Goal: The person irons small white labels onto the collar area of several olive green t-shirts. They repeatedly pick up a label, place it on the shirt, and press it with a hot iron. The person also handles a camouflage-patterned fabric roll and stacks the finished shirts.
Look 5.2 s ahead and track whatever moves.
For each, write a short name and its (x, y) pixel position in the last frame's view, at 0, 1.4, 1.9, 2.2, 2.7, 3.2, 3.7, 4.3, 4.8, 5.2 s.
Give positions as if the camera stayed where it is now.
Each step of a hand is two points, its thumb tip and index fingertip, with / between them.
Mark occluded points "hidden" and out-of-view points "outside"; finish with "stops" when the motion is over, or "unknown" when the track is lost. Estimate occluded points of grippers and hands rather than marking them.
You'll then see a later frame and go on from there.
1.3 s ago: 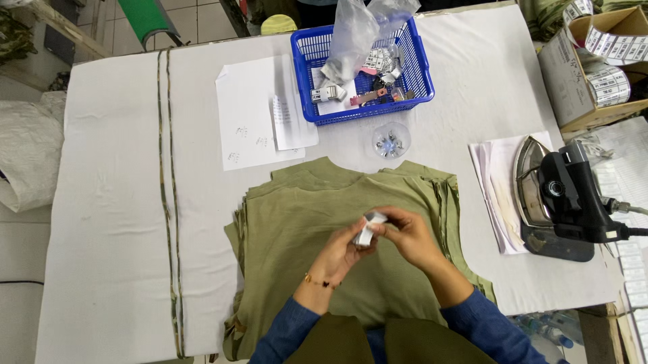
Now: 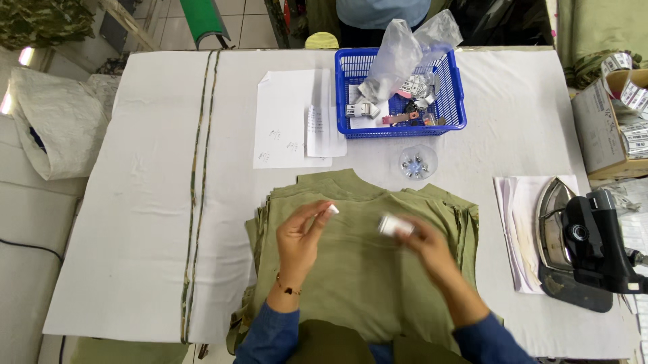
bundle of small white labels: (395, 226) (430, 160) (432, 153) (426, 163) (421, 168) (450, 153) stops
small white paper scrap: (333, 209) (354, 241) (355, 242) (355, 242) (355, 241) (355, 241) (350, 240) (396, 302) (454, 347) outside
small clear plastic cup: (416, 163) (422, 168) (427, 168) (420, 166) (420, 166) (448, 154) stops
left hand: (330, 213)/(329, 202) (351, 252)/(363, 250) (351, 251)/(363, 247) (352, 251)/(364, 248) (353, 251)/(364, 248) (353, 251)/(362, 249) (347, 240)/(346, 224) (398, 302)/(400, 264) (457, 355)/(455, 319) outside/(488, 360)
right hand: (399, 231)/(399, 217) (430, 164)/(439, 152) (425, 175)/(428, 165) (430, 167)/(434, 161) (408, 177)/(423, 143) (435, 171)/(442, 139) (426, 173)/(450, 147) (402, 307)/(388, 286) (460, 347)/(454, 338) outside

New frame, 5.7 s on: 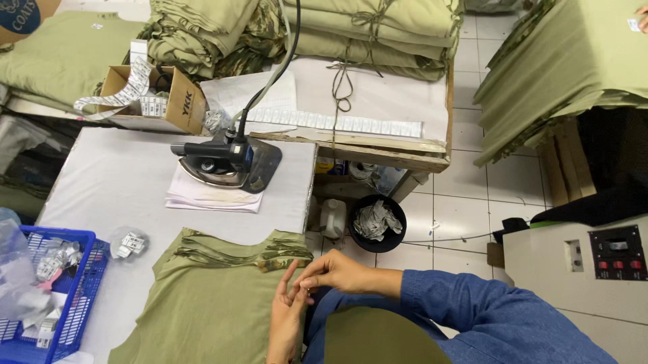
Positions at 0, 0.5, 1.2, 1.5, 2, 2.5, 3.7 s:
small white paper scrap: (304, 288) (387, 205) hidden hidden hidden hidden hidden
stack of olive and camouflage shirt pieces: (218, 308) (218, 308) outside outside outside outside outside
left hand: (305, 285)/(295, 262) outside outside outside outside outside outside
right hand: (303, 286)/(293, 288) (387, 225)/(380, 207) (260, 297)/(274, 261) (266, 290)/(279, 258) outside/(193, 362) (158, 314)/(164, 288) (216, 348)/(196, 337)

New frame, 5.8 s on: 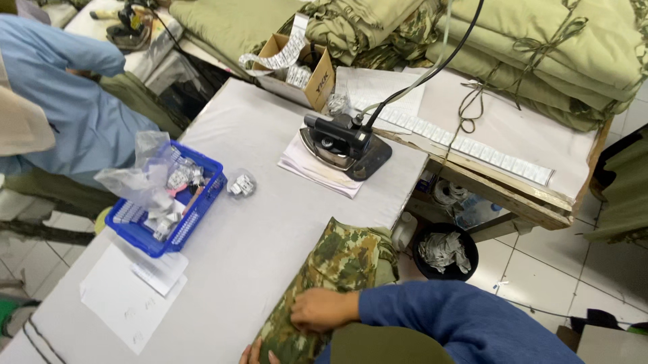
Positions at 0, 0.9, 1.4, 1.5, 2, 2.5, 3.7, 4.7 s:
stack of olive and camouflage shirt pieces: (326, 288) (300, 327) (300, 320) (304, 322) (309, 317) stops
olive green shirt panel: hidden (263, 335) (270, 346) (275, 340) (282, 312) (231, 295) (235, 268) (236, 264)
left hand: (270, 350)/(258, 341) (266, 346)/(266, 339) outside outside outside/(258, 337) outside (195, 281)/(193, 287) (247, 284)/(236, 265)
right hand: (299, 329)/(304, 326) (278, 327)/(279, 322) (292, 316)/(293, 315) (317, 290)/(300, 296) (321, 281)/(318, 279) (286, 222)/(276, 221) (266, 200)/(270, 200) (262, 239)/(251, 223)

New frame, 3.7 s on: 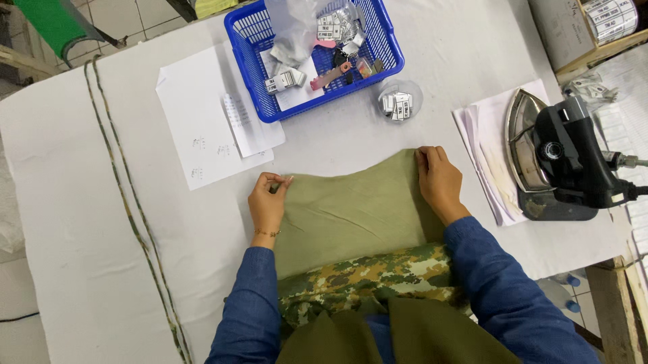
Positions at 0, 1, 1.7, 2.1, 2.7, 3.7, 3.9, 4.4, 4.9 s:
small white printed label: hidden hidden (404, 107) (352, 206) stops
left hand: (289, 178)/(283, 182) (337, 225)/(339, 197) (288, 203)/(264, 184) (330, 210)/(298, 187) (337, 201)/(303, 176) (306, 263)/(299, 253) (302, 270)/(297, 265) (300, 270)/(292, 275) (301, 275)/(297, 271)
right hand: (419, 154)/(422, 155) (383, 192)/(383, 164) (407, 110)/(418, 103) (357, 199)/(377, 189) (360, 203)/(379, 190) (315, 274)/(315, 262) (306, 275)/(310, 262) (304, 274)/(310, 260) (306, 278)/(315, 269)

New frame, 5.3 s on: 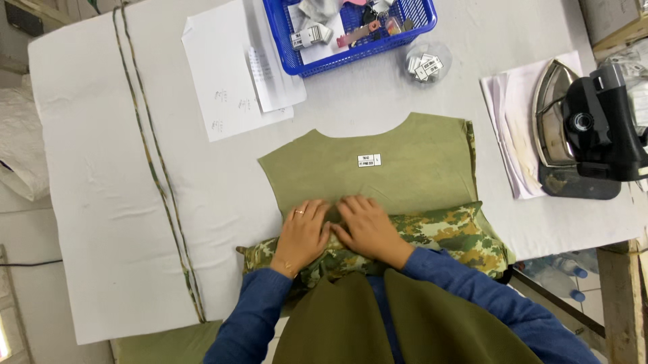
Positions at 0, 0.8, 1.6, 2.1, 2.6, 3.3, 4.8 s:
stack of olive and camouflage shirt pieces: (375, 245) (372, 246) (374, 246) (374, 246) (374, 246) (374, 246) (366, 263)
black and steel iron: (589, 120) (589, 120) (589, 120) (589, 120) (589, 120) (511, 127) (596, 147)
left hand: (326, 225)/(328, 214) (358, 220)/(357, 207) (339, 169)/(308, 146) (358, 169)/(318, 140) (342, 162)/(316, 139) (287, 166)/(267, 145) (386, 269)/(371, 245)
right hand: (333, 230)/(340, 216) (364, 218)/(372, 205) (394, 162)/(406, 158) (383, 165)/(400, 160) (449, 144)/(476, 126) (477, 113)/(509, 97) (388, 228)/(395, 233)

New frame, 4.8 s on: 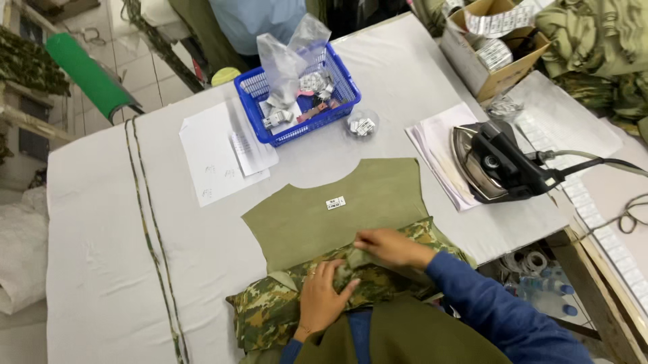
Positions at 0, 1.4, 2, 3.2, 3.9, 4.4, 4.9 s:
stack of olive and camouflage shirt pieces: (344, 286) (338, 257) stops
olive green shirt panel: (356, 258) (330, 215) stops
small white printed label: hidden hidden hidden (361, 122) (328, 198) (327, 195) (327, 201)
left hand: (358, 280)/(344, 265) (276, 197)/(275, 198) (273, 185)/(270, 187) (277, 203)/(259, 191) (319, 199)/(286, 182) (319, 198)/(283, 177) (320, 207)/(284, 185)
right hand: (354, 246)/(362, 251) (381, 167)/(380, 163) (367, 153)/(373, 152) (366, 127)/(365, 120) (339, 200)/(348, 185) stops

